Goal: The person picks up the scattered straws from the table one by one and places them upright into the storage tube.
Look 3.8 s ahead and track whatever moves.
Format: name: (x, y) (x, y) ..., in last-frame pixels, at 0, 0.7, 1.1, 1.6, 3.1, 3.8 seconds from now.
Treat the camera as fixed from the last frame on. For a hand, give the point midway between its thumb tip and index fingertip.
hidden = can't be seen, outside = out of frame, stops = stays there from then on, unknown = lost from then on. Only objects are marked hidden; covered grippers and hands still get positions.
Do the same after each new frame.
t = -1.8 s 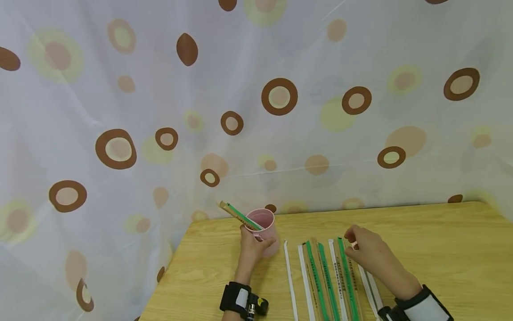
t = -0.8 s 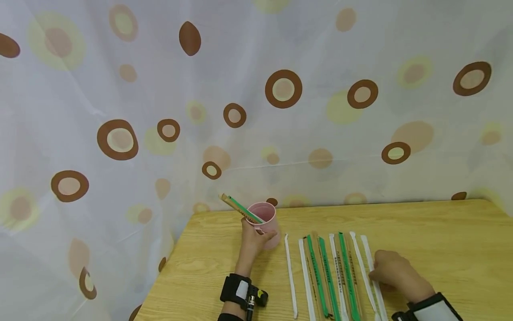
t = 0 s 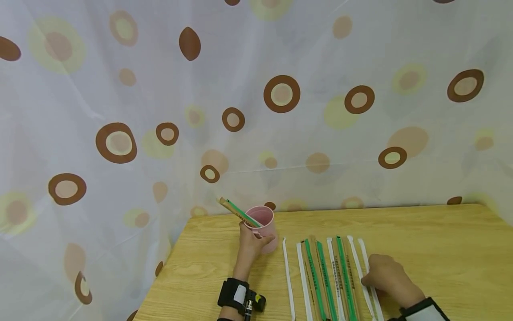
white paper-wrapped straw: (371, 282) (371, 279) (374, 269) (378, 245) (371, 224) (290, 203)
right hand: (368, 273) (370, 271) (373, 263) (377, 236) (372, 225) (295, 201)

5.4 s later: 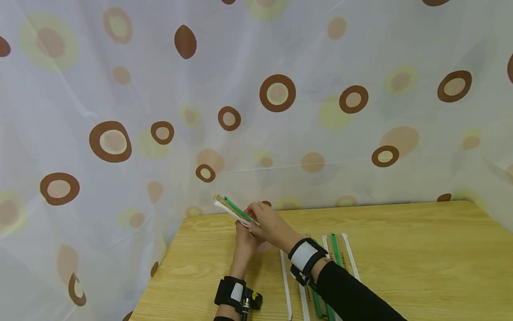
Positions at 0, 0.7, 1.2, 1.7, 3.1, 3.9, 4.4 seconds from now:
white paper-wrapped straw: (354, 269) (354, 269) (354, 269) (357, 270) (366, 273) (363, 257) (364, 230)
right hand: (256, 217) (307, 231) (356, 256) (359, 265) (356, 265) (358, 257) (355, 231)

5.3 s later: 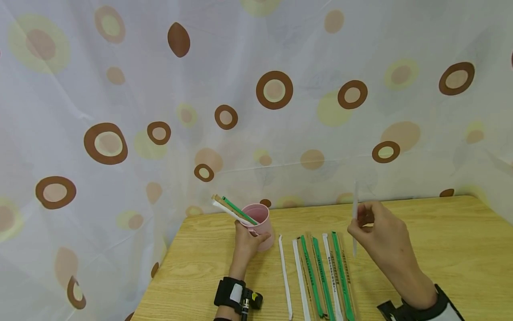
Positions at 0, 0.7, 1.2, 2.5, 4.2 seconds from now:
white paper-wrapped straw: (355, 218) (352, 219) (340, 215) (248, 207) (238, 214)
right hand: (358, 216) (354, 217) (342, 218) (257, 208) (352, 254)

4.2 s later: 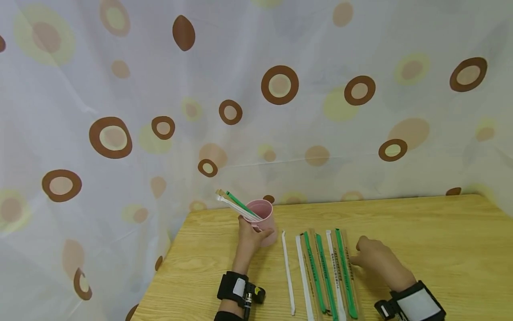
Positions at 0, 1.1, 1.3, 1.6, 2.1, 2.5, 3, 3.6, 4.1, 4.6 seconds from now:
brown paper-wrapped straw: (351, 270) (361, 273) (359, 267) (366, 258) (362, 217) (364, 204) (363, 198) (363, 199) (339, 207) (287, 190)
right hand: (355, 251) (356, 263) (357, 257) (360, 242) (361, 220) (363, 214) (363, 213) (361, 212) (340, 213) (293, 191)

